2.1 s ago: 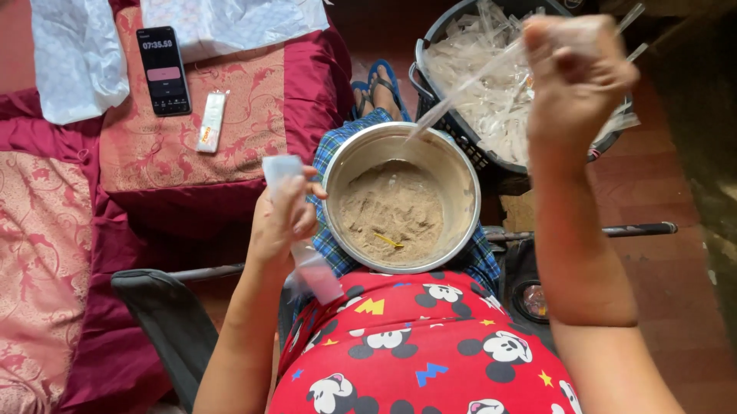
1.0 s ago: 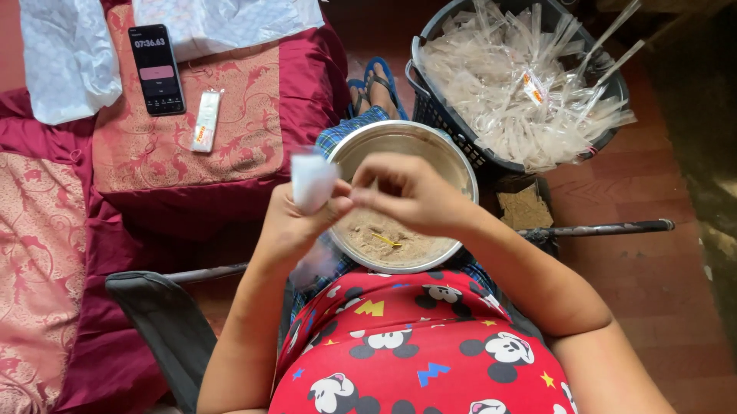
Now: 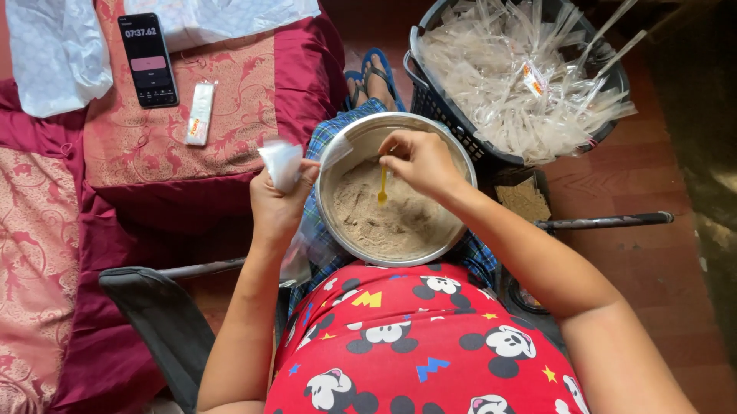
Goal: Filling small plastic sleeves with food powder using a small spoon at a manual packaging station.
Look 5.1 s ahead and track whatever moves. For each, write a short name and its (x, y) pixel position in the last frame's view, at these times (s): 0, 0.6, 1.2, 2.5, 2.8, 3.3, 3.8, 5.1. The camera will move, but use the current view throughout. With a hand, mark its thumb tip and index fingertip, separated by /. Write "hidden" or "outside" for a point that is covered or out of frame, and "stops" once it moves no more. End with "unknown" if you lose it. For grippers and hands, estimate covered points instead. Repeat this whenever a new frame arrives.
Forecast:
small yellow plastic spoon: (382, 184) (390, 120) (381, 225) (375, 237) stops
bundle of empty plastic sleeves: (283, 186) (297, 188) (287, 186) (272, 181) (280, 192) (289, 190) (309, 199) (272, 182)
clear plastic sleeve: (329, 156) (345, 160) (315, 154) (326, 166) (335, 172) (332, 175) (350, 173) hidden
left hand: (321, 169)/(319, 164) (339, 174)/(331, 168) (327, 173)/(317, 170) (305, 147)/(320, 137) (321, 172)/(335, 165) (331, 184)/(323, 178) (348, 192)/(342, 190) (295, 154)/(307, 180)
right hand: (381, 163)/(380, 156) (411, 95)/(413, 89) (382, 207)/(384, 213) (343, 160)/(344, 169) (346, 155)/(346, 153) (345, 172)/(336, 167) (362, 132)/(358, 134) (348, 265)/(345, 261)

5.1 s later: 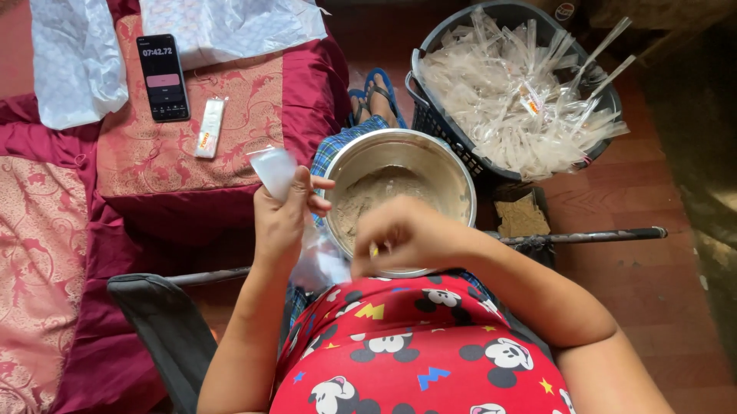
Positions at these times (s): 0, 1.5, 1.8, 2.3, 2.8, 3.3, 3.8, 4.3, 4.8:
small yellow plastic spoon: (374, 250) (378, 209) (394, 145) (376, 156) (377, 254) stops
bundle of empty plastic sleeves: (281, 193) (301, 202) (301, 202) (302, 200) (302, 204) (300, 205) (307, 210) (301, 203) (284, 191)
clear plastic sleeve: hidden (345, 179) (349, 179) (342, 174) (343, 171) (335, 175) (363, 150) (354, 181) (325, 188)
left hand: (303, 167)/(314, 192) (343, 189)/(335, 186) (346, 190)/(335, 187) (340, 183)/(332, 183) (351, 188)/(341, 187) (356, 201)/(340, 186) (338, 199)/(355, 202) (337, 188)/(338, 193) (319, 163)/(315, 163)
right hand: (353, 274)/(350, 270) (376, 191)/(374, 188) (407, 119)/(407, 117) (400, 144)/(397, 137) (352, 199)/(356, 162) (343, 181)/(346, 176) (394, 98)/(392, 110) (372, 153)/(365, 166) (341, 216)/(335, 206)

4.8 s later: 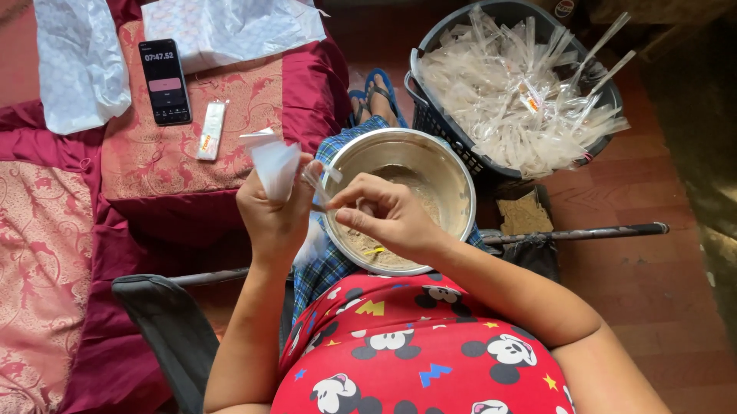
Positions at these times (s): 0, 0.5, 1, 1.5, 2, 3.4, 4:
small yellow plastic spoon: (374, 251) (374, 251) (374, 251) (374, 251) (374, 251) (379, 161) (369, 245)
bundle of empty plastic sleeves: (280, 190) (305, 209) (300, 203) (299, 197) (302, 203) (301, 200) (326, 215)
clear plastic sleeve: (320, 186) (372, 167) hidden hidden hidden hidden hidden
clear plastic sleeve: hidden hidden hidden (339, 222) (350, 175) (331, 167) (344, 187)
left hand: (314, 161)/(310, 161) (341, 205)/(330, 189) (332, 191)/(333, 203) (320, 170)/(343, 184) (341, 189)/(339, 193) (327, 184)/(332, 164) (354, 208)/(361, 196)
right hand: (337, 213)/(331, 204) (432, 105)/(433, 111) (440, 79)/(479, 50) (351, 210)/(354, 214) (369, 156)/(371, 169) (391, 138)/(390, 133) (358, 182)/(362, 178)

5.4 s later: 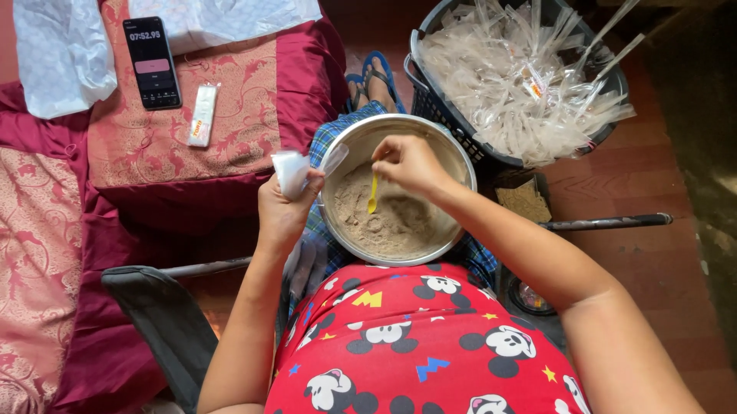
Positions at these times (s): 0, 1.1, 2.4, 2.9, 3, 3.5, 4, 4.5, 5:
small yellow plastic spoon: (373, 193) hidden hidden (384, 243) stops
bundle of empty plastic sleeves: (293, 189) (273, 184) (268, 180) (300, 192) (288, 185) (316, 202) (296, 194) (324, 195) (313, 195)
clear plastic sleeve: (332, 161) (293, 146) (311, 183) (342, 178) (329, 185) (365, 157) hidden hidden hidden
left hand: (328, 177)/(322, 174) (308, 171)/(303, 174) (299, 158)/(300, 162) (348, 189)/(338, 188) (332, 172)/(327, 165) (345, 198)/(340, 189) (316, 178)/(324, 198) (371, 197)/(359, 182) (361, 202)/(353, 189)
right hand: (374, 168)/(372, 159) (385, 247)/(397, 246) (329, 204)/(327, 203) (353, 173)/(347, 166) (340, 190)/(336, 180) (391, 105)/(388, 108) outside (342, 177)/(346, 178) (353, 178)/(352, 179)

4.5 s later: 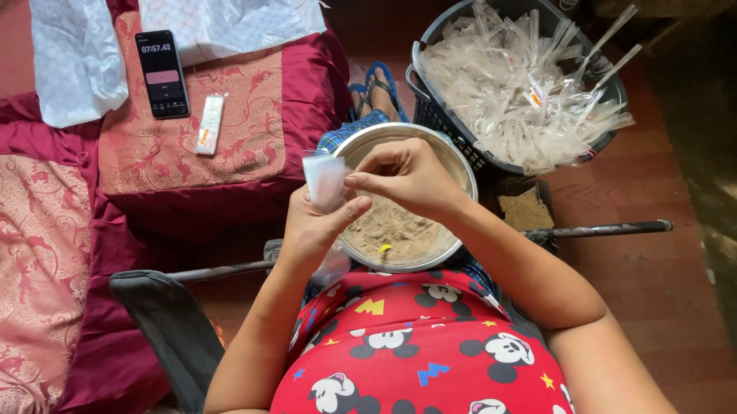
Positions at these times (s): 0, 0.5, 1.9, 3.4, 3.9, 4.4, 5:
small yellow plastic spoon: (385, 248) (385, 248) (377, 188) (385, 247) stops
bundle of empty plastic sleeves: (326, 200) (315, 201) (287, 195) (331, 199) (322, 192) (280, 177) (295, 179)
clear plastic sleeve: hidden hidden (336, 167) (364, 163) (366, 146) (330, 180) (335, 177)
left hand: (372, 202)/(360, 187) (362, 207)/(354, 194) (329, 182)/(322, 180) (372, 194)/(352, 180) (364, 187)/(369, 179) (308, 159)/(309, 156) (336, 162)/(330, 160)
right hand: (344, 183)/(347, 183) (353, 184)/(353, 184) (379, 165)/(377, 161) (370, 153)/(370, 150) (377, 102)/(381, 98) (341, 198)/(339, 198) (348, 209)/(345, 197)

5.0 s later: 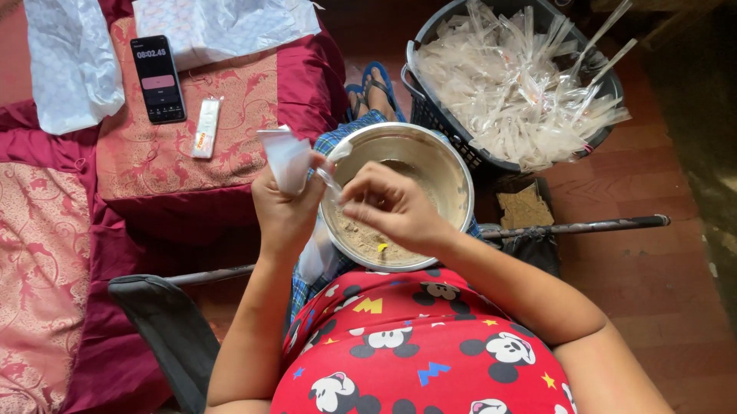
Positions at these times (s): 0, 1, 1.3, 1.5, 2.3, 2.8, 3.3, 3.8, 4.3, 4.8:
small yellow plastic spoon: (381, 248) (381, 248) (381, 248) (381, 248) (381, 248) (381, 248) (378, 193) (382, 128) (373, 175) (393, 249)
bundle of empty plastic sleeves: (289, 182) (347, 202) (348, 200) (320, 202) (294, 192) (273, 190) (273, 191) (289, 187) (291, 183) (333, 190)
clear plastic sleeve: hidden hidden hidden (369, 140) (343, 171) (330, 162) (322, 160) (338, 167) (324, 159) (361, 158)
left hand: (330, 164)/(324, 162) (373, 207)/(356, 151) (372, 207)/(345, 143) (353, 201)/(335, 159) (328, 178)/(327, 185) (317, 176)/(311, 177) (315, 173)/(310, 174) (327, 176)/(320, 174) (331, 165)/(324, 167) (378, 188)/(362, 181)
right hand: (342, 210)/(339, 199) (445, 71)/(462, 56) (352, 144)/(356, 152) (411, 93)/(409, 108) (353, 146)/(360, 164) (395, 214)/(365, 184) (376, 170)/(377, 163) (403, 103)/(403, 96) (393, 173)/(375, 175) (367, 155)/(364, 151)

